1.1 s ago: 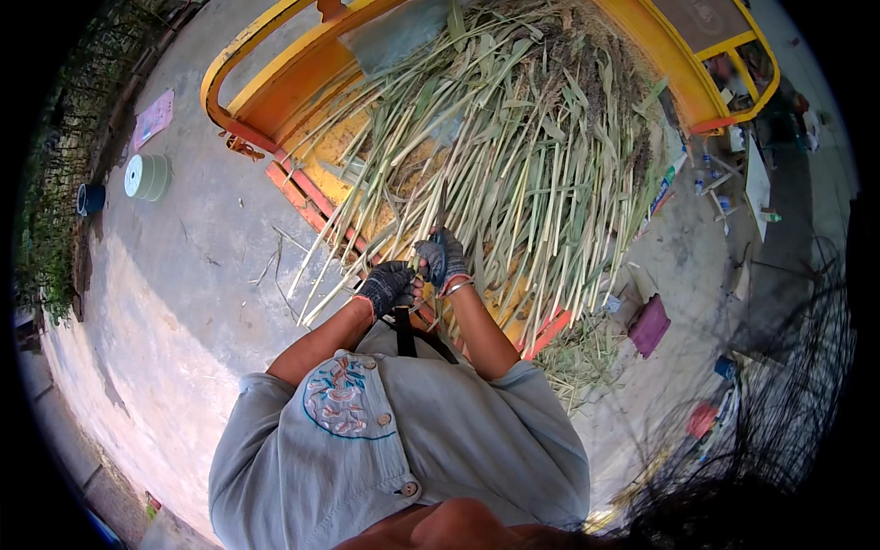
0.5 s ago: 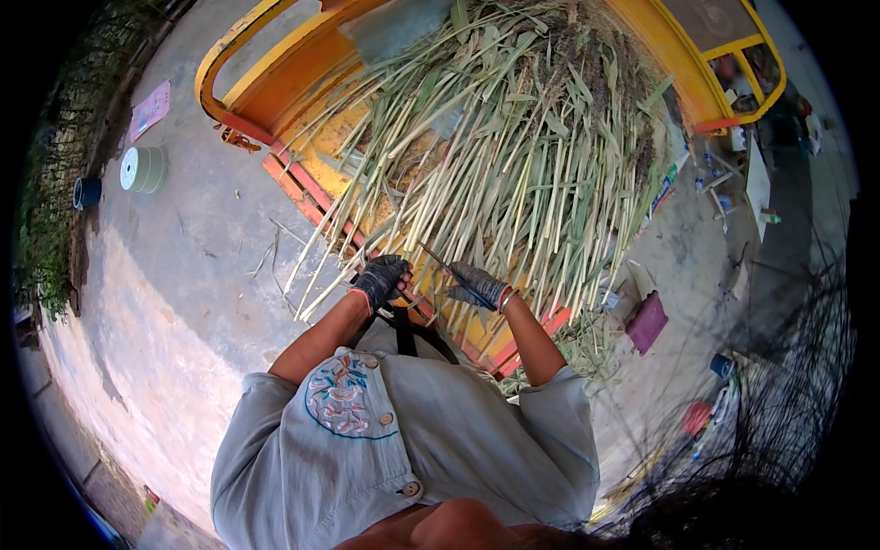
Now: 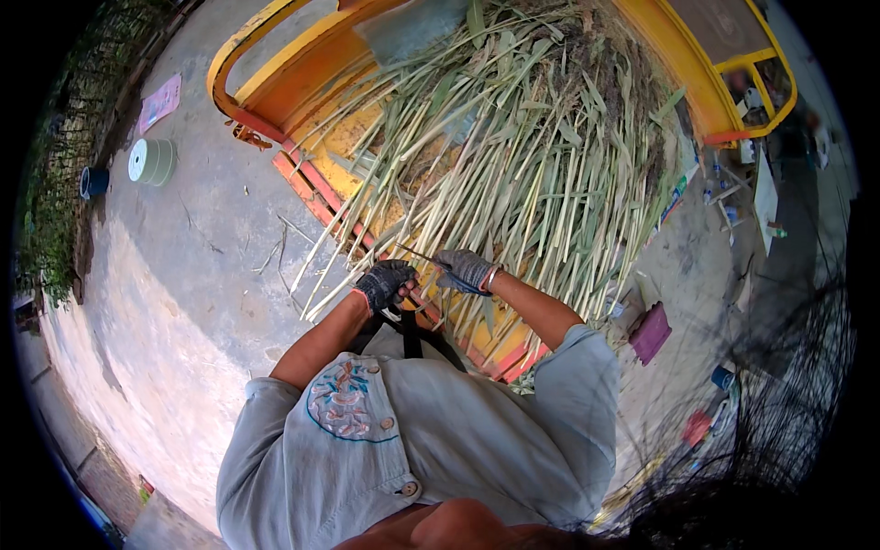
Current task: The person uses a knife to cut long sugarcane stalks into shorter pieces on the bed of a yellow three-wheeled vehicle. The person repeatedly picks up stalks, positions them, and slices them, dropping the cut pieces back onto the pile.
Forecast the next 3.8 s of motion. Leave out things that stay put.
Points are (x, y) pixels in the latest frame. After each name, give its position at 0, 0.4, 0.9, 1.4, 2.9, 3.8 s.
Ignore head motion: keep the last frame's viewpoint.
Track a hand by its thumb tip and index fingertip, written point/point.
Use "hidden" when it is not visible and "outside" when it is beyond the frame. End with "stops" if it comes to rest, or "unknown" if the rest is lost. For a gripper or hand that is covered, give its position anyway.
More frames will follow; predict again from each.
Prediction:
dark-bladed knife: (429, 258) (442, 274) (404, 185) (466, 195) (461, 209) (471, 205)
left hand: (414, 273)/(415, 278) (367, 304)/(364, 307) (383, 270)/(379, 260) (423, 225)/(421, 222) (444, 207)/(434, 197) (454, 199)/(451, 196)
right hand: (437, 283)/(441, 267) (451, 295)/(456, 283) (422, 201)/(428, 192) (470, 211)/(478, 203) (460, 223)/(473, 222) (462, 218)/(474, 225)

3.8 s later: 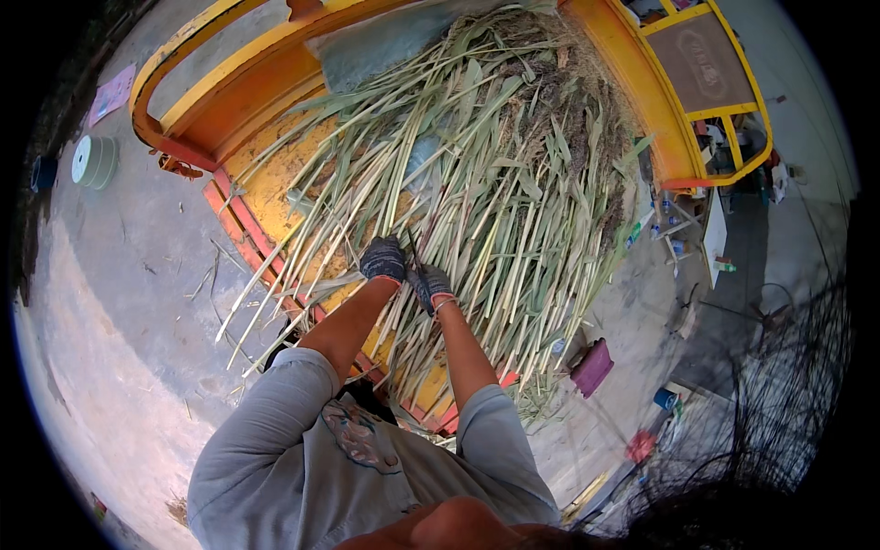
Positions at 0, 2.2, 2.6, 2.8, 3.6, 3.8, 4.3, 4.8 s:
dark-bladed knife: (414, 254) (397, 279) (392, 278) (391, 274) (377, 277) (378, 278) (385, 313) (324, 386)
long pale green stalk: hidden (328, 317) (314, 324) (314, 324) (327, 317) (322, 309) (311, 336) (302, 354)
thin dry leaf strip: hidden hidden hidden hidden hidden (292, 353) (202, 351) (227, 408)
left hand: (396, 249)/(393, 244) (329, 318)/(325, 309) (209, 353)/(195, 343) (274, 322)/(269, 314) (300, 357)/(296, 355) (281, 347)/(276, 342) (229, 383)/(213, 373) (264, 396)/(262, 399)
right hand: (403, 269)/(415, 275) (396, 302)/(411, 298) (386, 297)/(403, 291) (383, 293)/(400, 292) (369, 294)/(390, 297) (377, 301)/(394, 297) (380, 341)/(393, 337) (340, 413)/(344, 394)

